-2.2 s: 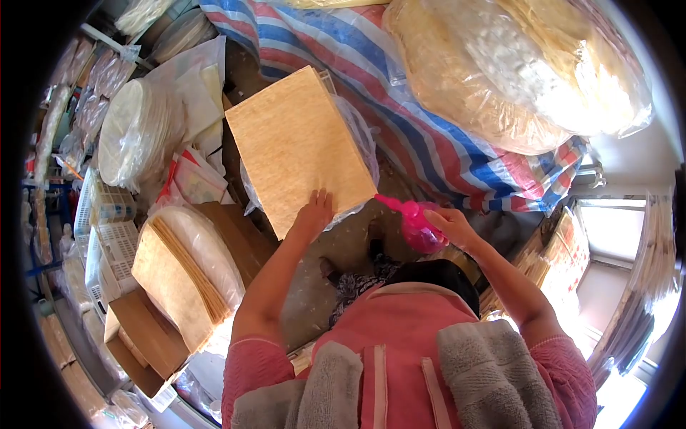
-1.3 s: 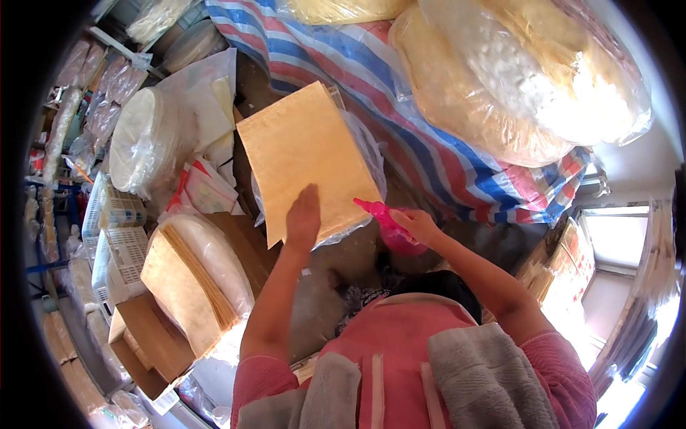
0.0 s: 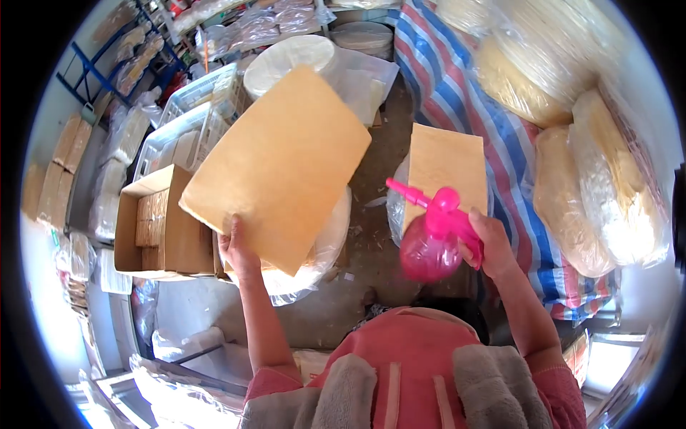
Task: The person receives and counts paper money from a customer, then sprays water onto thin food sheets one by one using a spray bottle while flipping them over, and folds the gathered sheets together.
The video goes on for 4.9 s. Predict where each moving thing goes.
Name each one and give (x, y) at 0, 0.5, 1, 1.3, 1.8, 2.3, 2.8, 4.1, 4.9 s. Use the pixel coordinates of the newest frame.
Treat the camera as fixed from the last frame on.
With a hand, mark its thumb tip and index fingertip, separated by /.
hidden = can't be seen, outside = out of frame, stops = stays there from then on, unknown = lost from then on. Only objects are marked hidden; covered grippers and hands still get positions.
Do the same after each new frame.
pink spray bottle: (433, 238) (478, 258) (503, 259) (508, 237) (532, 265) (539, 257) (537, 219) (506, 261) (535, 270)
thin tan food sheet: (279, 169) (263, 209) (263, 203) (263, 203) (263, 203) (263, 203) (263, 203) hidden hidden
thin tan food sheet: (446, 174) (446, 174) (446, 174) (446, 174) (446, 174) (463, 183) (380, 113) (266, 206) (252, 207)
left hand: (237, 218)/(235, 210) (249, 256)/(246, 255) (247, 252)/(242, 254) (356, 232)/(345, 216) (450, 241)/(452, 214) (457, 178)/(462, 169) (361, 145)/(361, 136) (261, 256)/(245, 258) (450, 244)/(454, 225)
right hand: (477, 208)/(467, 238) (515, 232)/(501, 249) (520, 237)/(511, 253) (522, 218)/(516, 234) (543, 245)/(536, 259) (550, 251)/(542, 264) (573, 215)/(556, 224) (518, 239)/(510, 251) (545, 248)/(538, 263)

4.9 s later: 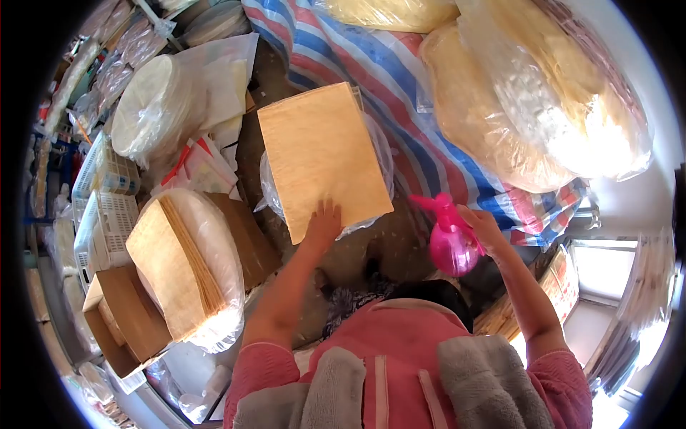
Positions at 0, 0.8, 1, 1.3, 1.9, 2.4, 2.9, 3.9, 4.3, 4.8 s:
pink spray bottle: (452, 239) (439, 259) (455, 231) (319, 320) (241, 323) (359, 273) (393, 238) (462, 231) (458, 240) (461, 244)
thin tan food sheet: (324, 161) (247, 108) (173, 118) (115, 177) (132, 265) (168, 271) stops
left hand: (342, 229)/(337, 205) (191, 189)/(191, 174) (111, 248)/(117, 246) (87, 318)/(93, 313) (143, 334)/(142, 330) (187, 322)/(187, 323) (201, 299)/(182, 304) (344, 227)/(340, 206) (346, 225)/(345, 207) (357, 221)/(350, 202)
right hand: (460, 206)/(456, 227) (481, 249)/(468, 260) (572, 228)/(526, 243) (354, 306)/(354, 311) (232, 292)/(249, 302) (397, 226)/(384, 249) (388, 213)/(393, 220) (481, 210)/(472, 226) (475, 220)/(464, 232) (475, 226)/(464, 232)

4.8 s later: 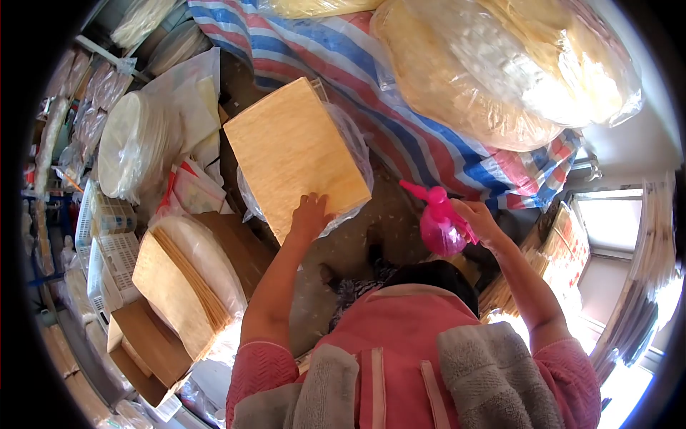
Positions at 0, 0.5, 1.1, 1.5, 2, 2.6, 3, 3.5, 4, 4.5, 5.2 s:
pink spray bottle: (443, 223) (445, 224) (426, 220) (435, 223) (436, 216) (405, 197) (402, 192) (414, 183) (386, 172) (332, 165) (390, 193)
thin tan food sheet: (297, 158) (297, 158) (297, 158) (297, 158) (297, 158) (296, 154) (289, 151) (250, 155) (295, 178) (287, 183) (209, 191)
left hand: (335, 216)/(325, 198) (335, 214)/(332, 196) (346, 212)/(339, 190) (345, 208)/(340, 187) (348, 206)/(344, 189) (331, 199)/(331, 186) (323, 191)/(321, 178) (192, 244)/(193, 235) (274, 241)/(270, 241) (262, 237)/(262, 234) (195, 290)/(184, 285)
right hand: (454, 201)/(446, 209) (455, 205)/(447, 211) (432, 207)/(428, 216) (438, 208)/(435, 217) (439, 204)/(439, 221) (399, 188)/(404, 207) (395, 180)/(402, 200) (424, 166)/(423, 184) (375, 142)/(391, 161) (332, 121)/(344, 145) (396, 154)/(399, 176)

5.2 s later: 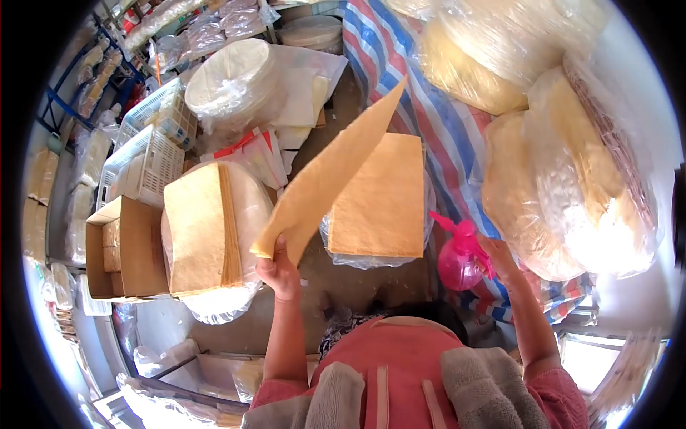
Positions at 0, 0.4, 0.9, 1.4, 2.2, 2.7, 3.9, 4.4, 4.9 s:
pink spray bottle: (462, 257) (421, 274) (391, 295) (421, 266) (446, 266) (444, 286) (442, 278) stops
thin tan food sheet: (327, 175) (168, 189) (198, 228) stops
left hand: (278, 238)/(270, 227) (133, 250)/(129, 245) (184, 275)/(187, 278) (212, 260)/(195, 262) (336, 248)/(331, 245) (333, 237)/(335, 235) (390, 242)/(392, 233) (389, 243)/(390, 232) (385, 233)/(391, 224)
right hand: (481, 234)/(472, 249) (448, 243)/(437, 258) (428, 263)/(415, 284) (430, 238)/(431, 252) (464, 252)/(459, 269) (443, 277)/(446, 291) (444, 276)/(444, 290) (445, 271)/(443, 287) unknown

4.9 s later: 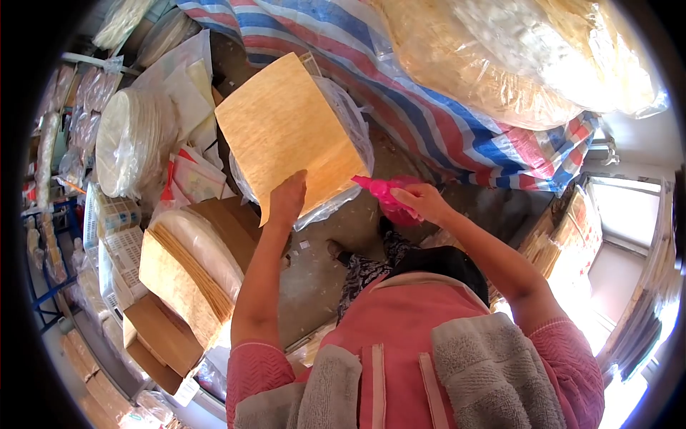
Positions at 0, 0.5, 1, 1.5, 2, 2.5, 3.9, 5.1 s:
pink spray bottle: (395, 199) (394, 196) (402, 189) (411, 179) (402, 192) (404, 191) (340, 184) (246, 176)
thin tan food sheet: (289, 135) (289, 137) (299, 135) (303, 130) (297, 135) (193, 154) (267, 168) (196, 194)
left hand: (305, 186)/(304, 172) (318, 189)/(317, 172) (311, 190)/(311, 171) (307, 191)/(305, 168) (282, 187)/(277, 162) (186, 243)/(184, 235) (244, 212)/(242, 207) (225, 190)/(230, 171)

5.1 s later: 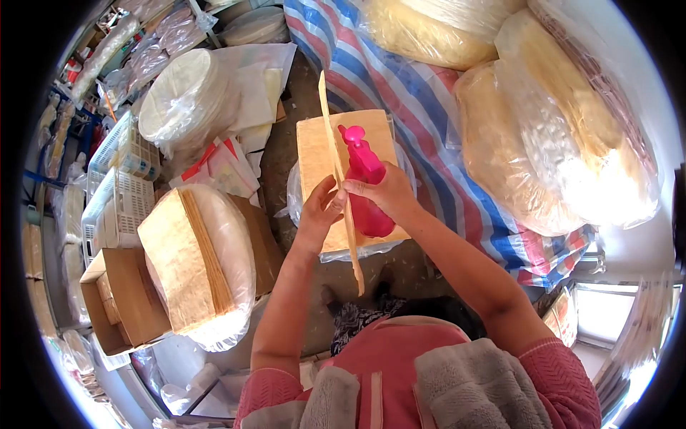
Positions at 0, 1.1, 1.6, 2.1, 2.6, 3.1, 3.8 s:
pink spray bottle: (368, 190) (359, 187) (360, 185) (357, 189) (394, 151) (461, 174) (430, 228)
thin tan food sheet: (340, 180) (326, 179) (326, 179) (324, 190) (355, 185) (357, 197) (357, 197)
thin tan food sheet: (337, 180) (333, 182) (333, 180) (329, 187) (290, 194) (282, 210) (335, 206)
left hand: (345, 192)/(332, 180) (332, 194)/(332, 175) (329, 195)/(330, 174) (333, 195)/(313, 168) (265, 202)/(269, 192) (238, 239)/(240, 230) (321, 277)/(322, 274)
right hand: (345, 186)/(363, 179) (339, 178)/(348, 177) (341, 176)/(347, 172) (335, 182)/(344, 178) (383, 170)/(386, 166) (475, 146)/(470, 161) (439, 206)/(442, 225)

